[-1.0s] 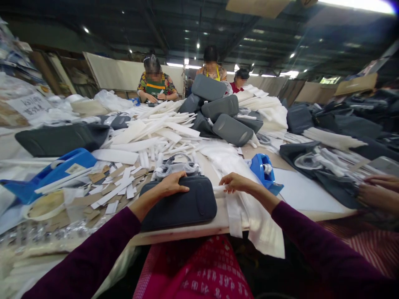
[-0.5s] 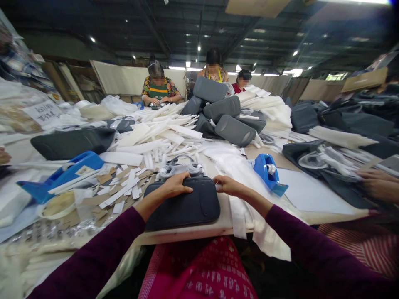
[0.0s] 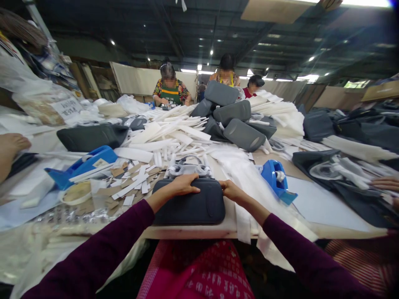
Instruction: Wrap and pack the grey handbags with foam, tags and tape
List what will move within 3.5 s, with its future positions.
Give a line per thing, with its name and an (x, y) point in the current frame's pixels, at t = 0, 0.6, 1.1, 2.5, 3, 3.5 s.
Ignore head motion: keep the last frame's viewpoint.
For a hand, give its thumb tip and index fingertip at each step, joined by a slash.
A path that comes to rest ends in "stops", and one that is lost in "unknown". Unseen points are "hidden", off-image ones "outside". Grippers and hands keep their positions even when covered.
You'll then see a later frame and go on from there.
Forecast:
left hand: (199, 191)/(199, 182) (199, 184)/(196, 182) (194, 183)/(195, 182) (194, 163)/(196, 164) stops
right hand: (216, 194)/(214, 195) (212, 185)/(215, 182) (195, 190)/(190, 176) unknown

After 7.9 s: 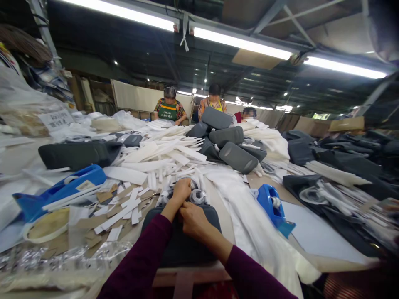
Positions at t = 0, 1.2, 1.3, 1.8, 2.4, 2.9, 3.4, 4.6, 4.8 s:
translucent white foam strip: (192, 278) (181, 190) (179, 197) (180, 205) (183, 200) (182, 212) stops
left hand: (186, 186)/(190, 187) (178, 193)/(181, 182) (182, 206)/(188, 196) (170, 201)/(176, 187) (177, 193)/(183, 195) (178, 193)/(187, 190) (178, 194)/(187, 193) (178, 220)/(191, 221) (174, 242)/(189, 236)
right hand: (184, 220)/(181, 219) (185, 206)/(188, 184) (185, 203)/(186, 186) (187, 207)/(182, 199) (190, 209)/(181, 209) (186, 220)/(177, 224) (183, 225)/(178, 235) (182, 252)/(175, 246) (187, 268)/(178, 252)

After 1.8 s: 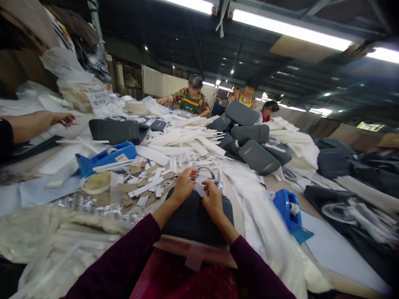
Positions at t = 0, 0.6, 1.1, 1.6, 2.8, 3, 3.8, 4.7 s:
translucent white foam strip: (199, 188) (202, 185) (199, 195) (200, 198) (201, 195) (201, 196) (200, 204) (201, 204)
left hand: (191, 183)/(198, 172) (196, 178)/(201, 180) (196, 178)/(205, 177) (196, 179)/(204, 180) (197, 201)/(208, 204) (191, 218)/(205, 215) (193, 222)/(203, 220) (190, 225)/(197, 224)
right hand: (205, 191)/(201, 184) (208, 194)/(200, 191) (204, 202)/(195, 203) (201, 205)/(196, 212) (198, 226)/(193, 221) (201, 240)/(195, 226) (195, 261)/(187, 261) (204, 211)/(202, 215)

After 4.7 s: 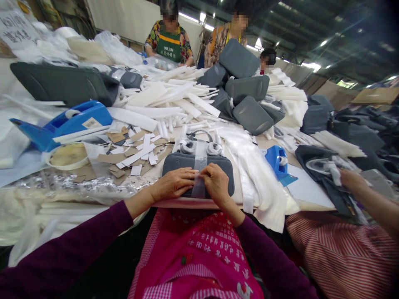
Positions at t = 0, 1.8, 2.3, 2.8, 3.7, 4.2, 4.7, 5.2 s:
translucent white foam strip: (200, 168) hidden hidden (196, 170) (199, 181) (198, 183) (197, 178) (198, 170)
piece of clear tape: hidden (294, 162) (294, 179) (302, 199) (195, 167) (197, 165) (201, 163) hidden
right hand: (203, 173)/(201, 177) (291, 163)/(293, 162) (295, 183)/(293, 186) (305, 192)/(305, 196) (196, 173)/(196, 173) (191, 167)/(194, 169) (200, 165)/(198, 156) (222, 152)/(227, 147)

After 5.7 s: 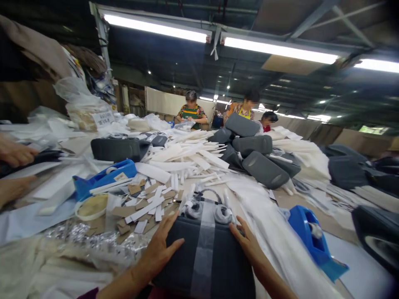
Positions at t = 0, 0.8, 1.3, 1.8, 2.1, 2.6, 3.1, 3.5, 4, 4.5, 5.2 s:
grey handbag with wrapped handles: (204, 253) (206, 232) (206, 235) (206, 236) (207, 237) (204, 242) (204, 242) (204, 242) (204, 242) (204, 242) (209, 252)
brown hang tag with string: hidden (136, 190) (136, 190) (137, 191) (140, 183) (143, 157) (197, 211) (218, 246) outside (269, 229) (228, 194)
left hand: (182, 236)/(182, 211) (129, 186)/(132, 188) (123, 195)/(128, 196) (129, 197)/(129, 200) (131, 183)/(132, 183) (154, 133)/(150, 131) (211, 161)/(205, 159) (256, 197)/(245, 188) (302, 236)/(277, 219) (243, 178)/(236, 170) (216, 202)/(219, 202)
right hand: (234, 225)/(238, 218) (229, 195)/(229, 198) (229, 196)/(228, 199) (229, 195)/(228, 198) (229, 195)/(228, 198) (244, 170)/(242, 169) (204, 196)/(196, 173) (224, 244)/(225, 237) (284, 244)/(264, 213) (259, 198)/(249, 193) (226, 179)/(225, 182)

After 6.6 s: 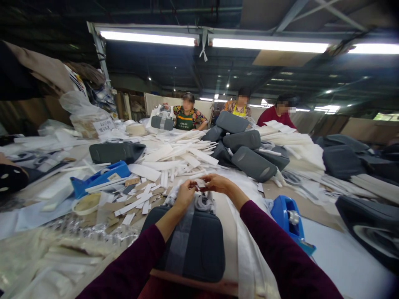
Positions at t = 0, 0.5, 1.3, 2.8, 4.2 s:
grey handbag with wrapped handles: (184, 238) (184, 238) (183, 237) (185, 232) (191, 233)
left hand: (198, 189)/(198, 185) (193, 191)/(190, 185) (184, 190)/(189, 191) (214, 195)/(224, 193) (223, 219)/(217, 225)
right hand: (202, 187)/(200, 184) (202, 183)/(205, 183) (207, 192)/(201, 186) (221, 226)/(222, 217) (209, 244)/(226, 225)

